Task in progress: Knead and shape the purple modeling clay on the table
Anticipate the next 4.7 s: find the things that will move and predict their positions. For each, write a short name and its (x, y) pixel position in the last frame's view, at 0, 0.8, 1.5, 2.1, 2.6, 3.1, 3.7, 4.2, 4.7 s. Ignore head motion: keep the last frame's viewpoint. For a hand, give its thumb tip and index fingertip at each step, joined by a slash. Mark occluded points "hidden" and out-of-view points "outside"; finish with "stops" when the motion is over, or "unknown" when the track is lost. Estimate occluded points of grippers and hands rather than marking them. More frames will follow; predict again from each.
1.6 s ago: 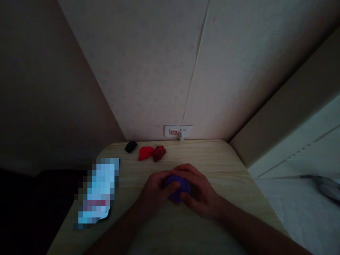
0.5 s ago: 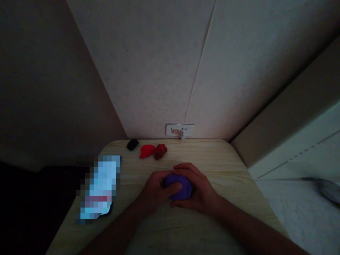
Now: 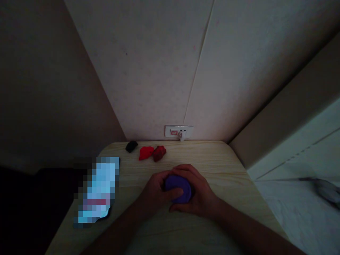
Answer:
right hand: (171, 214)/(173, 172) (172, 214)/(174, 169) (171, 211)/(172, 170) (170, 222)/(170, 177) (171, 212)/(176, 174) (171, 210)/(174, 174) (171, 209)/(175, 171) (170, 211)/(173, 173) (170, 215)/(177, 161)

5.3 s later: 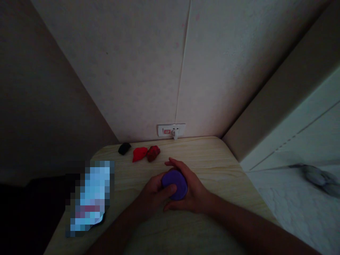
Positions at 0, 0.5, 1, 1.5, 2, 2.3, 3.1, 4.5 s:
purple modeling clay: (175, 184) (174, 190) (176, 186) (176, 187) (176, 187) (174, 188) (175, 190) (173, 177)
left hand: (178, 186)/(179, 181) (179, 190)/(176, 189) (180, 192)/(177, 189) (180, 195)/(177, 190) (179, 194)/(179, 186) (180, 190)/(177, 186) (175, 179)/(178, 177) (170, 180)/(171, 174)
right hand: (166, 216)/(168, 164) (166, 219)/(165, 175) (168, 211)/(168, 171) (170, 209)/(167, 173) (168, 209)/(167, 168) (167, 208)/(165, 171) (165, 209)/(163, 170) (176, 180)/(174, 175)

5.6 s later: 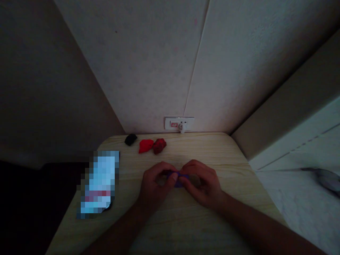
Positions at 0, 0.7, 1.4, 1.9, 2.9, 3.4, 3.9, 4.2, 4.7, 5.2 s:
purple modeling clay: (178, 178) (183, 180) (184, 181) (183, 179) (170, 177) (172, 179) (174, 189) (174, 191) (176, 176) (177, 180)
left hand: (176, 175)/(177, 173) (180, 174)/(179, 175) (185, 181)/(182, 180) (187, 187)/(185, 177) (176, 169)/(172, 170) (179, 172)/(179, 165) (179, 184)/(179, 175) (179, 185)/(180, 173) (176, 168)/(174, 162) (178, 168)/(178, 171)
right hand: (181, 180)/(179, 176) (172, 207)/(175, 162) (174, 201)/(176, 167) (176, 195)/(175, 164) (180, 180)/(177, 169) (182, 182)/(171, 160) (181, 180)/(165, 170) (181, 178)/(165, 173) (174, 201)/(174, 162) (175, 200)/(173, 162)

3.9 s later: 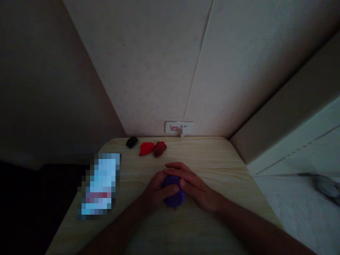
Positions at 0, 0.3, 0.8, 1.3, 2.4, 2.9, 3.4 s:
purple modeling clay: (174, 191) (174, 193) (176, 178) (177, 182) (182, 181) (178, 179) (178, 178)
left hand: (178, 186)/(179, 178) (178, 187)/(180, 176) (176, 170)/(174, 165) (178, 171)/(178, 174) (182, 175)/(183, 172) (179, 171)/(181, 171) (178, 168)/(180, 171)
right hand: (181, 182)/(165, 172) (180, 181)/(166, 175) (174, 203)/(174, 164) (175, 202)/(173, 164) (187, 163)/(190, 183) (185, 163)/(188, 185) (184, 162)/(185, 183)

